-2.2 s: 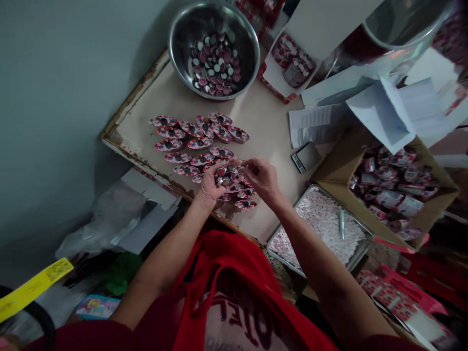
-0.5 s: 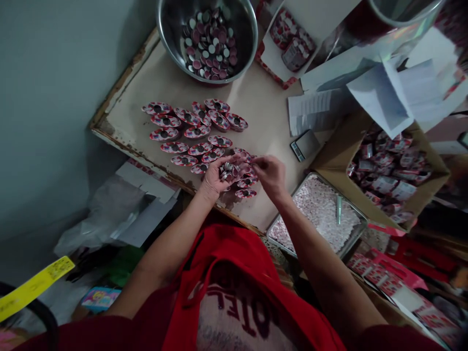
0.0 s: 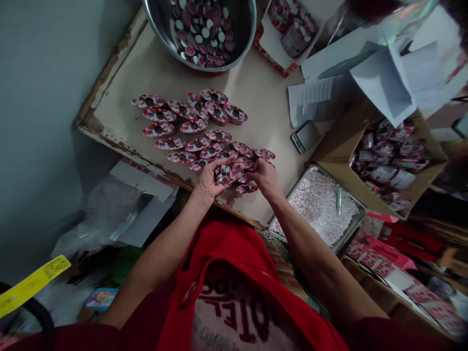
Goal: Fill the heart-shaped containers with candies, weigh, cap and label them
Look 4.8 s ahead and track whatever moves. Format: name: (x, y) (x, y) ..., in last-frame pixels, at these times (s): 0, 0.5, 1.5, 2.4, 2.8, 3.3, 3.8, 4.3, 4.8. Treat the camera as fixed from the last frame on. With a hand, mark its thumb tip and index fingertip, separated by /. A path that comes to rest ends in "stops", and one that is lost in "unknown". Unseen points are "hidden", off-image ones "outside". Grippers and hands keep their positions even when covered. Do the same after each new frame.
handful of round pink caps: (223, 175) (232, 184) (225, 198) (208, 200) (213, 208) (189, 199) (193, 195) (193, 186) (215, 192)
left hand: (226, 162)/(235, 156) (234, 171)/(244, 167) (229, 183)/(234, 184) (212, 180)/(217, 183) (213, 194)/(222, 194) (185, 183)/(197, 180) (192, 182)/(201, 175) (185, 172)/(201, 167) (212, 174)/(219, 179)
right hand: (250, 176)/(254, 172) (250, 180)/(247, 181) (233, 189)/(227, 187) (220, 184)/(216, 182) (227, 184)/(228, 185) (221, 181)/(224, 177) (218, 180)/(217, 181) (222, 168)/(224, 162) (216, 180)/(210, 176)

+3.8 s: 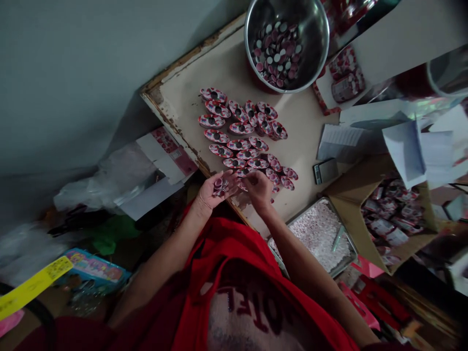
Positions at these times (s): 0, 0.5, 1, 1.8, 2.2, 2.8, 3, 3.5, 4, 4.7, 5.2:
handful of round pink caps: (220, 186) (223, 178) (240, 191) (238, 180) (239, 178) (241, 174) (239, 166) (232, 166) (234, 176) (221, 171) (229, 179)
left hand: (223, 174)/(233, 171) (221, 163)/(236, 164) (241, 173)/(248, 180) (234, 158)/(253, 165) unknown
right hand: (245, 181)/(243, 181) (249, 171)/(252, 167) (246, 180)/(241, 174) (259, 165)/(257, 161) (251, 182)/(244, 181) (258, 165)/(255, 163) (264, 147)/(261, 147) (261, 144)/(262, 141) (248, 171)/(246, 173) (247, 155)/(248, 151) (237, 179)/(227, 173)

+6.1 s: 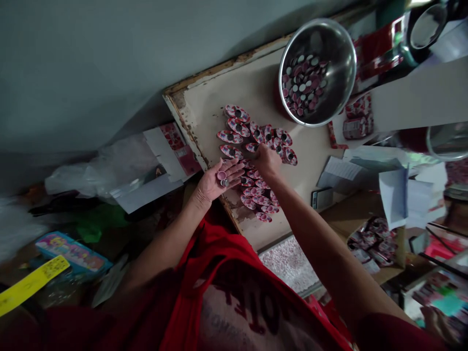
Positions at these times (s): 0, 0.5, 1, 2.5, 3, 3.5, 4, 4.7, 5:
handful of round pink caps: (222, 178) (230, 188) (221, 185) (211, 176) (210, 174) (204, 172) hidden hidden hidden
left hand: (222, 161)/(237, 162) (230, 175)/(239, 170) (219, 171)/(228, 171) (208, 162)/(218, 161) (212, 161)/(221, 162) (200, 156)/(218, 157) (200, 160)/(211, 160) (229, 193)/(231, 190) (229, 192)/(231, 189)
right hand: (253, 163)/(256, 158) (230, 199)/(233, 194) (249, 181)/(249, 183) (232, 166)/(234, 161) (235, 159)/(231, 158) (233, 153)/(233, 149) (230, 158)/(226, 158) (234, 137)/(240, 135) (245, 184)/(246, 186)

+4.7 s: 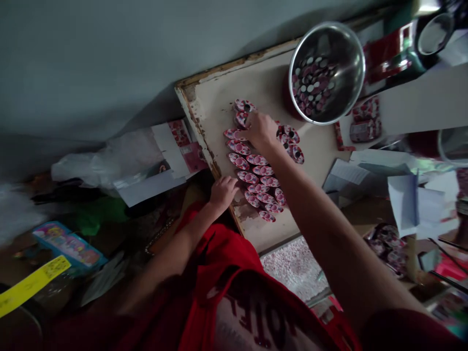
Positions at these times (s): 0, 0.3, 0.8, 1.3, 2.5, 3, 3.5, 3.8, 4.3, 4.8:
small handful of round pink caps: hidden hidden hidden hidden (293, 79) (233, 79) (200, 115) (204, 116) (212, 114) (226, 113)
left hand: (233, 187)/(234, 185) (233, 186)/(235, 184) (234, 143)/(236, 127) (269, 86)/(269, 85) (304, 84)/(304, 82) (249, 72)/(243, 68) (201, 107)/(204, 105) (207, 109)/(211, 102) (220, 106)/(215, 103) (245, 111)/(236, 116)
right hand: (242, 128)/(248, 127) (251, 175)/(251, 178) (250, 133)/(247, 131) (252, 114)/(250, 113) (312, 90)/(297, 85) (299, 101)/(291, 96) (255, 114)/(247, 113) (257, 110)/(252, 108) (250, 106)/(246, 106) (243, 107)/(242, 112)

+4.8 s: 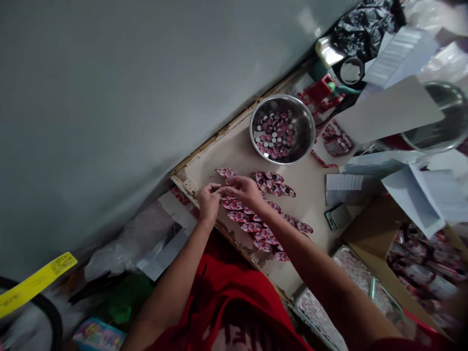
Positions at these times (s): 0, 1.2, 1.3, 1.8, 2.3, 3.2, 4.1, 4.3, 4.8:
small handful of round pink caps: (214, 191) (239, 199) (239, 200) (237, 202) hidden hidden hidden hidden hidden
few round pink caps: hidden hidden hidden hidden hidden hidden (279, 141) (280, 145) (278, 184)
left hand: (229, 186)/(223, 188) (243, 201)/(246, 189) (248, 208)/(254, 194) (239, 185)/(244, 184) (231, 177)/(250, 179) (268, 154)/(271, 142) (287, 139)/(286, 135) (285, 140)/(288, 136) (283, 187)/(286, 182)
right hand: (226, 185)/(227, 184) (249, 192)/(244, 190) (248, 203)/(243, 199) (257, 193)/(257, 191) (241, 200)/(242, 202) (261, 181)/(263, 179) (287, 142)/(286, 134) (290, 145)/(287, 132) (291, 191)/(286, 190)

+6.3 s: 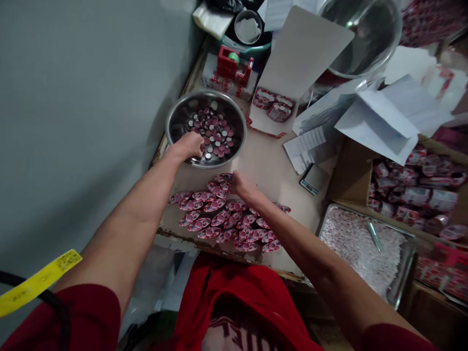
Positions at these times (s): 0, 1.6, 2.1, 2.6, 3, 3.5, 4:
steel bowl of round caps: (206, 129) hidden (215, 106) stops
holographic label sheet: (306, 149) (306, 149) (306, 149) (304, 156) (279, 235) (262, 251) (267, 261)
right hand: (233, 187)/(233, 182) (226, 176)/(227, 173) (320, 207)/(317, 212) (358, 201)/(351, 202) (309, 208)/(293, 192) (270, 217)/(261, 209) (286, 232)/(274, 223)

